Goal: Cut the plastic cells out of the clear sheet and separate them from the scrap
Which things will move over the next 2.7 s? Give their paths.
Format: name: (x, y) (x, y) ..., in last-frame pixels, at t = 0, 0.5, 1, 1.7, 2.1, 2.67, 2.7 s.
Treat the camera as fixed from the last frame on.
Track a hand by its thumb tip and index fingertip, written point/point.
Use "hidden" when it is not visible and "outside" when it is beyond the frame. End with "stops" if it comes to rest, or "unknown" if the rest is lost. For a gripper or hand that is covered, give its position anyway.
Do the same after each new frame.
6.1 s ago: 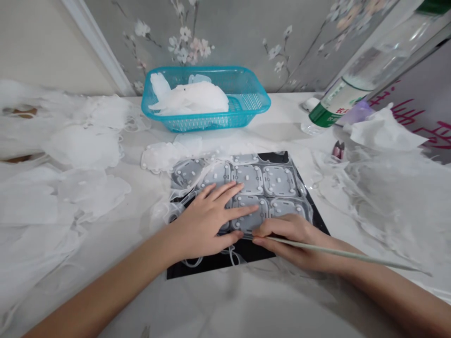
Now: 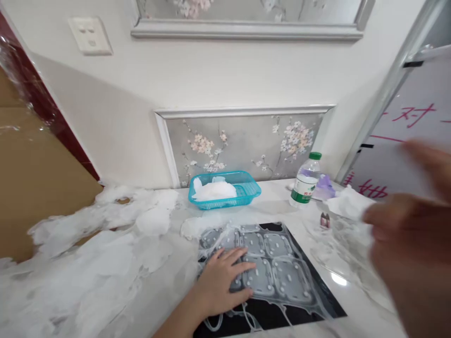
white craft knife: hidden (304, 258) (301, 247) (294, 292) (303, 273) (305, 277) (306, 277)
left hand: (252, 296)/(256, 265) (240, 279)/(247, 252) (243, 277)/(248, 251) (242, 279)/(249, 253) (242, 280)/(248, 254) (239, 277)/(248, 253) (239, 277)/(248, 253)

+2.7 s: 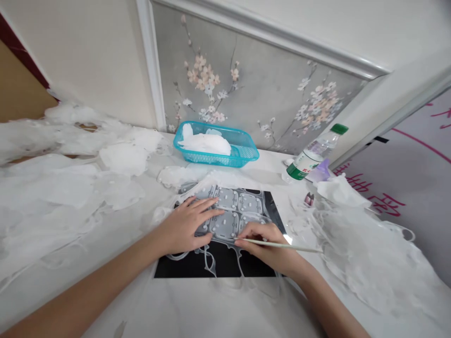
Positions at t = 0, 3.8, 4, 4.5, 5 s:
white craft knife: (279, 245) (258, 249) stops
right hand: (236, 242)/(240, 247) (225, 239)/(229, 242) (225, 240)/(228, 240) (227, 243)/(228, 242) (229, 245)/(229, 243)

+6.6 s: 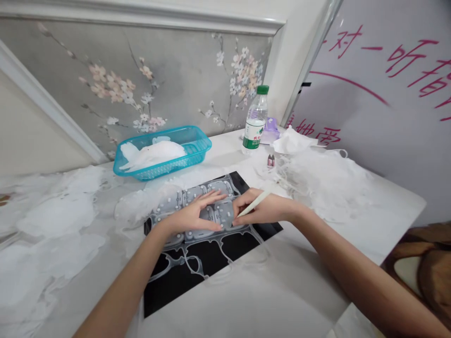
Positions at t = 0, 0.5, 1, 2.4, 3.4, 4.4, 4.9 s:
right hand: (235, 227)/(241, 225) (232, 229)/(238, 229) (239, 228)/(248, 232) (242, 226)/(251, 227) (245, 225)/(250, 224) (228, 224)/(255, 218) (232, 216)/(235, 210)

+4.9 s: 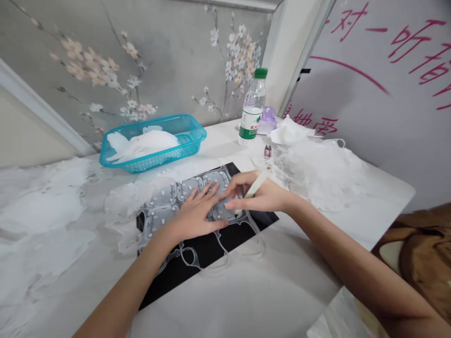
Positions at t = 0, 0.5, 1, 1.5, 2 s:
white craft knife: (253, 190) (260, 190) (263, 191) stops
right hand: (227, 208)/(230, 202) (235, 198)/(260, 206) (239, 202)/(263, 202) (238, 192)/(262, 199) (237, 203)/(264, 202)

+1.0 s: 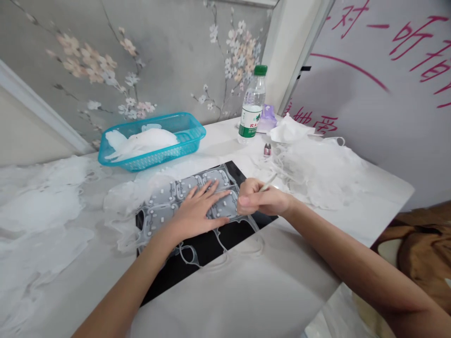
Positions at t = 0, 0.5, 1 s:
right hand: (237, 200)/(262, 200) (236, 190)/(261, 197) (235, 201)/(263, 200)

